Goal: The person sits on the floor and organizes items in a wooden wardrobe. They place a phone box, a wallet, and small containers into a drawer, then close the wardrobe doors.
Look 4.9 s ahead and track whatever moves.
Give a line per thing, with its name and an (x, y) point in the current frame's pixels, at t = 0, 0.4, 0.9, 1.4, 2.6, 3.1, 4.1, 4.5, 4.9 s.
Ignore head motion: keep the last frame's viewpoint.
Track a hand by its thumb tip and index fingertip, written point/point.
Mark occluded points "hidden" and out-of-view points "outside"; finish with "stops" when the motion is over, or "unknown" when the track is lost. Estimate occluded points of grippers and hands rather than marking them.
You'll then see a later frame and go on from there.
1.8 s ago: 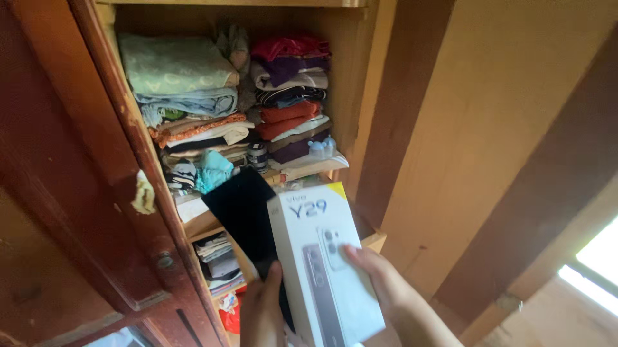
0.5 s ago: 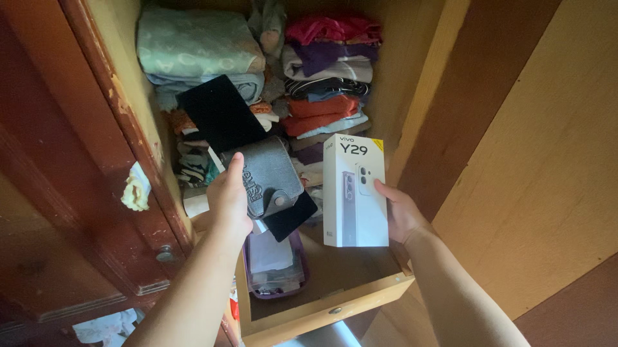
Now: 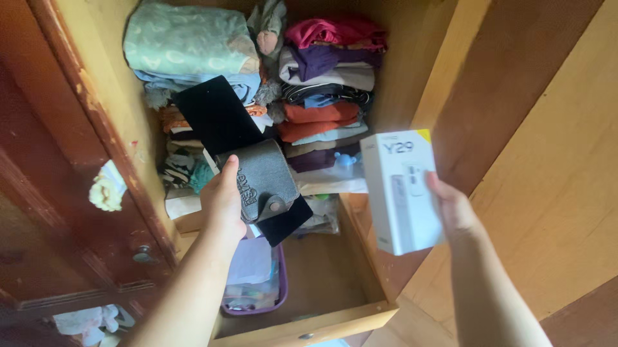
white Vivo Y29 phone box: (402, 191) (417, 200) (413, 196) (420, 219) (313, 294) (310, 299) (328, 289) stops
long black flat case: (237, 145) (225, 150) (214, 164) (219, 163) (217, 168) (223, 170) (270, 232) (314, 252) (370, 276)
dark leather wallet: (263, 181) (249, 183) (241, 196) (244, 196) (240, 201) (245, 202) (342, 221) (323, 251) (363, 261)
mint green iPhone box: hidden hidden hidden hidden hidden hidden (262, 245) (297, 260) (285, 268)
left hand: (232, 157)/(245, 166) (218, 160)/(231, 166) (210, 174)/(220, 178) (213, 173)/(222, 179) (210, 178)/(221, 184) (214, 180)/(225, 185) (268, 238)/(267, 228) (304, 265)/(274, 223) (271, 265)/(236, 236)
right hand: (430, 173)/(408, 174) (434, 178)/(416, 184) (430, 184)/(404, 178) (439, 211)/(415, 203) (316, 282)/(327, 261) (309, 290)/(315, 256) (347, 202)/(344, 191) (331, 225)/(317, 228) (350, 238)/(347, 235)

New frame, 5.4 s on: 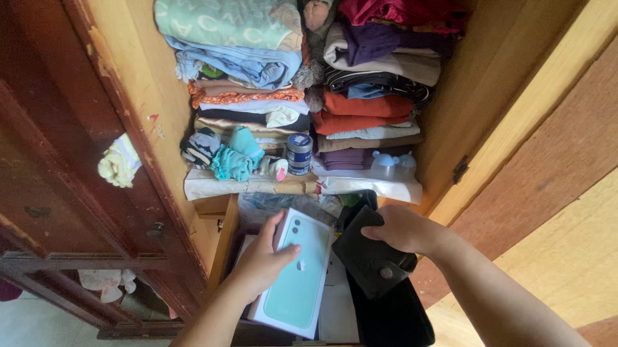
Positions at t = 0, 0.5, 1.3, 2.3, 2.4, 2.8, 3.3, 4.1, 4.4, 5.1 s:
long black flat case: (384, 289) (419, 282) (351, 286) (359, 293) (358, 284) (356, 255) (343, 321) stops
dark leather wallet: (373, 253) (402, 255) (382, 242) (383, 242) (389, 234) (396, 232) (388, 233) (347, 240) (326, 234) (294, 245)
mint green iPhone box: (294, 273) (296, 282) (315, 254) (315, 254) (315, 254) (315, 254) (304, 264) (257, 269) (255, 272) (243, 306)
left hand: (299, 248)/(281, 213) (295, 264)/(282, 223) (342, 251)/(336, 217) (339, 212)/(331, 199) (339, 214)/(332, 191) (352, 333)/(360, 264) (330, 309)/(303, 223) (286, 302)/(277, 250) (283, 304)/(278, 249) (288, 274)/(277, 221)
right hand: (364, 234)/(373, 233) (395, 235)/(389, 222) (394, 220)/(382, 218) (399, 224)/(385, 221) (407, 215)/(393, 214) (415, 215)/(398, 213) (405, 214)/(388, 215) (359, 220)/(347, 215) (340, 216)/(347, 212) (295, 236)/(310, 223)

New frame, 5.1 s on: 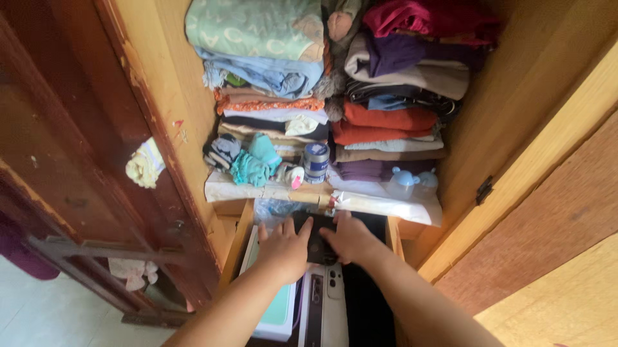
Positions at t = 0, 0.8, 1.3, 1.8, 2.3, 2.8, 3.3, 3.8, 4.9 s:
dark leather wallet: (323, 238) (325, 240) (326, 231) (330, 223) (356, 203) (331, 223) (330, 231) (341, 230) (330, 233)
mint green iPhone box: (272, 289) (272, 289) (283, 281) (279, 284) (284, 244) (283, 242) (283, 237) (282, 234) (284, 240)
left hand: (316, 265)/(308, 214) (302, 313)/(285, 238) (306, 310)/(300, 258) (300, 318)/(295, 295) (303, 291)/(302, 254) (308, 280)/(310, 236) (305, 277)/(307, 234) (303, 270)/(299, 232) (322, 278)/(301, 225)
right hand: (324, 229)/(339, 218) (326, 277)/(328, 234) (339, 253)/(336, 233) (347, 237)/(351, 222) (366, 219)/(381, 210) (346, 245)/(347, 234) (337, 265)/(335, 256) (339, 266)/(340, 261) (327, 247)/(322, 214)

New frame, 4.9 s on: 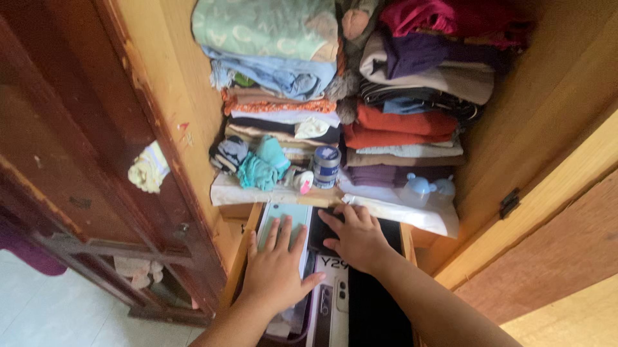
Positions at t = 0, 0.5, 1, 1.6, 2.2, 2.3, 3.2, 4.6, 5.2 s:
mint green iPhone box: (283, 238) (275, 237) (277, 238) (273, 241) (318, 209) stops
purple plastic tray with papers: (288, 318) (288, 318) (258, 305) (254, 311) hidden hidden (307, 263) stops
small clear bottle with blue cap: (416, 190) (416, 190) (416, 190) (416, 190) (404, 178) (403, 177) (362, 203) (290, 287) (298, 286)
small clear bottle with blue cap: (442, 191) (442, 191) (442, 191) (442, 191) hidden hidden (376, 235) (327, 290) (331, 292)
left hand: (322, 277)/(301, 223) (267, 273)/(260, 221) (269, 283)/(284, 226) (278, 286)/(278, 227) (291, 175)/(277, 144) (296, 173)/(275, 132) (312, 246)/(310, 210) (282, 295)/(296, 273) (295, 287)/(311, 279)
right hand: (327, 246)/(322, 211) (345, 240)/(342, 216) (290, 341)/(292, 327) (296, 341)/(301, 317) (395, 173)/(414, 142) (394, 181)/(417, 149) (356, 218)/(355, 205) (332, 308)/(312, 279) (331, 308)/(323, 281)

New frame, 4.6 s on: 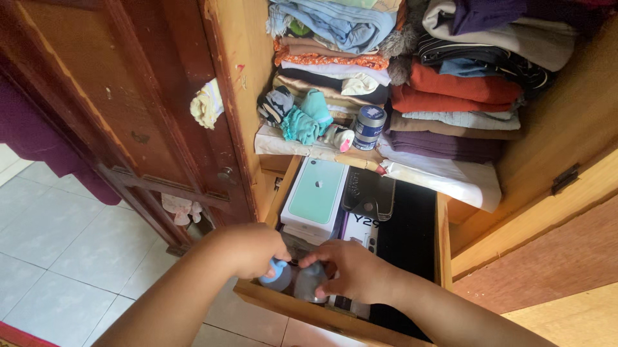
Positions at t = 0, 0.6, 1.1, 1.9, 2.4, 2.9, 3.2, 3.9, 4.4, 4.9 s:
small clear bottle with blue cap: (276, 273) (283, 274) (290, 279) (299, 280) (291, 286) (282, 295) (276, 301) (261, 315) (261, 315) hidden
small clear bottle with blue cap: (311, 282) (315, 285) (321, 286) (324, 289) (316, 296) (308, 304) (304, 309) (292, 321) hidden hidden
small blue and silver jar: (371, 119) (371, 119) (371, 119) (371, 119) (371, 119) (371, 119) (361, 152) (371, 157) (323, 259) (324, 280)
small blue and silver jar: (366, 139) (366, 139) (366, 139) (366, 139) (366, 139) (366, 139) (360, 168) (351, 173) (285, 259) (289, 267)
left hand: (269, 280)/(287, 259) (283, 273)/(300, 268) (299, 269)/(298, 257) (289, 270)/(305, 264) (287, 293)/(305, 254) (299, 184)/(291, 164) (320, 188)/(312, 158) (356, 202)/(341, 146) (293, 292)/(302, 221) (285, 287)/(289, 265)
right hand: (317, 301)/(301, 268) (316, 300)/(312, 271) (330, 309)/(307, 264) (332, 304)/(325, 277) (327, 308)/(327, 283) (348, 188)/(356, 175) (345, 183)/(363, 150) (345, 177)/(369, 147) (320, 295)/(312, 247) (336, 311)/(307, 270)

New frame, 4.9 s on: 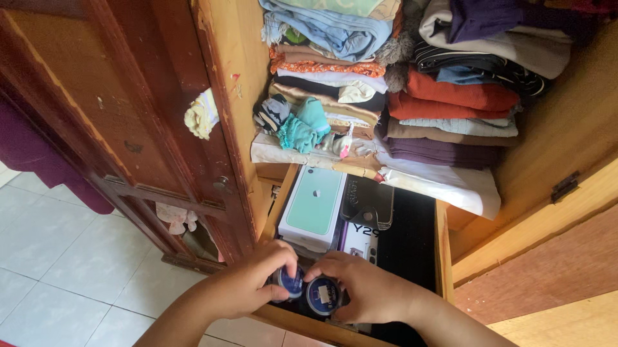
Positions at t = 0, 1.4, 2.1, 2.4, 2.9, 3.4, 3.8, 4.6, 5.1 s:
black and grey patterned sock bundle: (271, 113) (271, 113) (294, 102) (297, 114) (368, 196) stops
teal ruffled sock bundle: (297, 134) (297, 134) (308, 130) (323, 126) (335, 124) (338, 120) (292, 121) (266, 120) (262, 118)
light turquoise rolled socks: (314, 115) (314, 115) (322, 106) (340, 103) (352, 96) (357, 91) (306, 95) (306, 118) (304, 111)
grey, white and pink socks: (338, 145) (338, 145) hidden hidden hidden hidden (278, 106) (278, 135) (316, 137)
left hand: (286, 299)/(290, 277) (270, 211)/(269, 195) (277, 137)/(266, 122) (289, 151)/(271, 139) (313, 163)/(313, 142) (282, 142)/(275, 133) (278, 121)/(261, 106) (282, 145)/(269, 129) (291, 149)/(276, 127)
right hand: (338, 322)/(308, 281) (322, 231)/(319, 229) (299, 171)/(302, 121) (320, 159)/(322, 124) (330, 158)/(337, 118) (332, 150)/(341, 109) (291, 147)/(299, 109) (308, 147)/(296, 124) (317, 140)/(317, 126)

